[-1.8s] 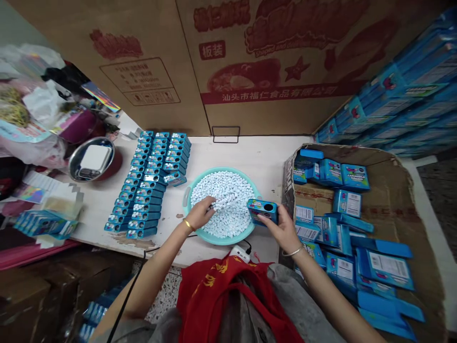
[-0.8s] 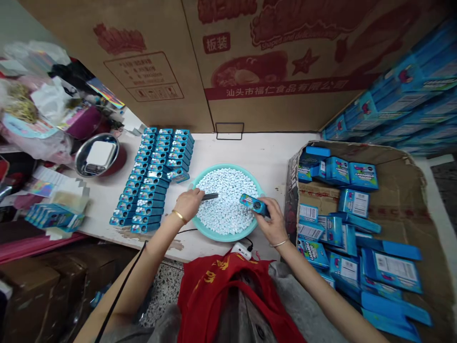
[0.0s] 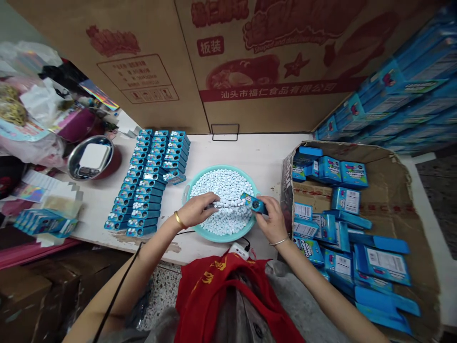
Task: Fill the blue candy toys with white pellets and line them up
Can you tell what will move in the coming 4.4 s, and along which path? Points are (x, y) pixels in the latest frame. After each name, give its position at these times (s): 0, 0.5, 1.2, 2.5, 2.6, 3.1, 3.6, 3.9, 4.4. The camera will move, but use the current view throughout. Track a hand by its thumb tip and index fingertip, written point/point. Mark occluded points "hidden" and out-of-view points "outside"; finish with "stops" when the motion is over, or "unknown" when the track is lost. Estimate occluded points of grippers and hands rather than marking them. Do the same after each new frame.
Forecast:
metal scoop: (223, 204) (234, 204) (227, 208) (228, 210) (228, 209) (232, 210) (236, 201) (241, 213) (171, 185)
blue candy toy box: (253, 203) (244, 206) (263, 203) (259, 203) (260, 203) (244, 211) (254, 216) (247, 226) (171, 193)
left hand: (218, 210)/(220, 203) (229, 210)/(227, 212) (226, 214)/(229, 208) (230, 213)/(231, 209) (229, 213)/(230, 209) (220, 216)/(223, 214) (228, 221)/(232, 197) (232, 226)/(232, 215) (167, 196)/(167, 189)
right hand: (258, 211)/(255, 200) (250, 214)/(244, 202) (263, 210)/(266, 200) (258, 210)/(261, 200) (260, 209)/(263, 200) (249, 219)/(242, 206) (244, 220)/(245, 208) (283, 230)/(287, 219) (301, 245)/(302, 235)

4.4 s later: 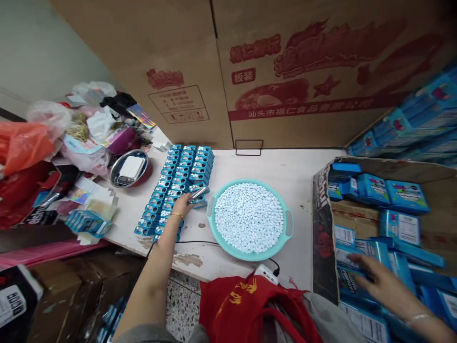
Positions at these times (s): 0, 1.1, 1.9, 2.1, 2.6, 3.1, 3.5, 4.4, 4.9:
metal scoop: (198, 193) (246, 212) (259, 218) (264, 216) (235, 211) (253, 215) (263, 218) (253, 222) (261, 218)
blue candy toy box: (198, 201) (203, 187) stops
blue candy toy box: (353, 283) (409, 272) (275, 218) (273, 219) (286, 220) (304, 219) (277, 219) (296, 219) (277, 219)
left hand: (193, 204)/(193, 198) (245, 217)/(249, 214) (251, 224)/(253, 217) (254, 222)/(258, 218) (230, 215)/(232, 214) (252, 220)/(252, 215) (254, 222)/(256, 216) stops
right hand: (346, 272)/(345, 261) (401, 266)/(399, 252) (282, 228)/(278, 215) (281, 230)/(276, 216) (293, 230)/(289, 216) (301, 227)/(306, 216) (286, 231)/(280, 216) (299, 228)/(300, 215) (286, 230)/(280, 215)

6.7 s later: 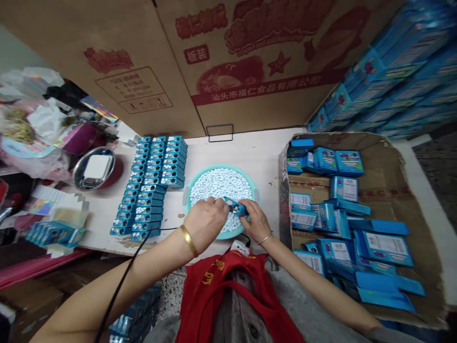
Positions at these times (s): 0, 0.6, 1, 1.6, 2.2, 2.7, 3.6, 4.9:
metal scoop: (230, 207) (226, 200) (156, 189) (173, 188) (222, 205) (220, 199) (222, 197) (229, 203)
blue candy toy box: (236, 207) (234, 208) (164, 196) (170, 193) stops
blue candy toy box: (303, 219) (302, 209) (296, 211) (304, 208) (262, 225) (262, 203) (242, 204) (239, 203)
left hand: (217, 211)/(218, 214) (222, 213)/(220, 205) (164, 200)/(158, 197) (176, 196)/(171, 190) (223, 212)/(225, 210) (219, 205)/(219, 200) (208, 201)/(210, 200) (221, 207)/(223, 208)
right hand: (243, 215)/(236, 203) (292, 211)/(294, 196) (290, 221)/(294, 204) (336, 196)/(295, 187) (270, 227)/(264, 216) (263, 213)/(270, 199) (250, 212)/(245, 201) (249, 213)/(242, 201)

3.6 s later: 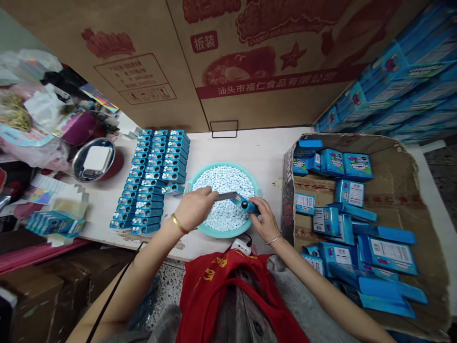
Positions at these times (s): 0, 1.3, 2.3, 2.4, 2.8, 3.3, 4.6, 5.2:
metal scoop: (226, 196) (233, 203) (222, 202) (225, 202) (234, 201) (227, 203) (239, 206) (156, 196)
blue candy toy box: (245, 204) (242, 203) (255, 199) (248, 200) (244, 203) (258, 198) (244, 217) (161, 203)
blue candy toy box: (305, 203) (305, 203) (305, 203) (305, 203) (305, 203) (305, 203) (305, 203) (297, 198)
left hand: (211, 200)/(213, 199) (225, 208)/(227, 208) (217, 210)/(219, 203) (218, 210)/(221, 204) (225, 208)/(227, 209) (224, 207)/(227, 204) (229, 218)/(231, 208) (158, 207)/(155, 201)
right hand: (253, 213)/(248, 201) (252, 214)/(246, 201) (262, 209)/(259, 197) (258, 211)/(253, 198) (253, 213)/(248, 200) (263, 209)/(262, 197) (247, 223)/(247, 207) (291, 208)/(293, 190)

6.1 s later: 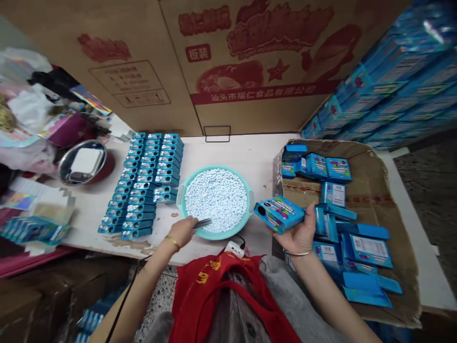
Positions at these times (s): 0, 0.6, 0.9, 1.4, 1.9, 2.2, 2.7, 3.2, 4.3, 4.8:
metal scoop: (202, 223) (222, 207) (218, 202) (221, 201) (202, 189) (221, 203) (214, 207) (217, 199) (219, 205) (202, 194)
blue candy toy box: (280, 213) (258, 211) (254, 202) (233, 205) (240, 203) (244, 201) (237, 203) (235, 204) (235, 204) (240, 202)
left hand: (195, 229)/(199, 226) (223, 210)/(224, 204) (213, 210)/(214, 203) (211, 210)/(215, 206) (195, 195)/(199, 194) (216, 210)/(222, 204) (206, 215)/(211, 209) (202, 206)/(206, 205) (209, 214)/(215, 207) (194, 200)/(199, 198)
right hand: (308, 205)/(277, 198) (259, 220)/(258, 209) (255, 212)/(257, 200) (245, 215)/(237, 202) (247, 211)/(243, 200) (248, 210)/(247, 200) (248, 212)/(241, 199) (245, 213)/(239, 201) (245, 214)/(237, 201) (249, 212)/(244, 199)

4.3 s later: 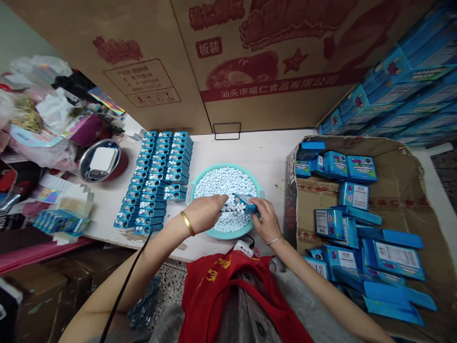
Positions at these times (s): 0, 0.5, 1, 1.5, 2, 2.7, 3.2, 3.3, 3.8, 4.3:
metal scoop: (230, 204) (212, 192) (233, 202) (229, 207) (232, 200) (183, 203) (163, 203) (167, 202) (173, 197) (218, 219)
blue candy toy box: (246, 203) (251, 201) (264, 198) (246, 205) (234, 212) (187, 212) (167, 210) (169, 210) (172, 205) (172, 202)
blue candy toy box: (328, 223) (328, 223) (328, 223) (328, 223) (328, 223) (325, 210) (321, 206) (321, 208) (252, 266) (273, 231)
left hand: (219, 213)/(226, 205) (204, 198)/(209, 196) (233, 208)/(235, 202) (218, 214)/(224, 209) (223, 221)/(227, 203) (183, 217)/(179, 207) (162, 213)/(159, 209) (167, 211)/(165, 207) (172, 209)/(169, 197) (212, 225)/(215, 223)
right hand: (256, 214)/(248, 200) (260, 211)/(255, 198) (268, 208)/(269, 197) (255, 215)/(248, 203) (242, 220)/(237, 208) (316, 212)/(325, 203) (313, 212)/(321, 198) (316, 216)/(328, 200) (268, 243)/(254, 243) (287, 213)/(261, 219)

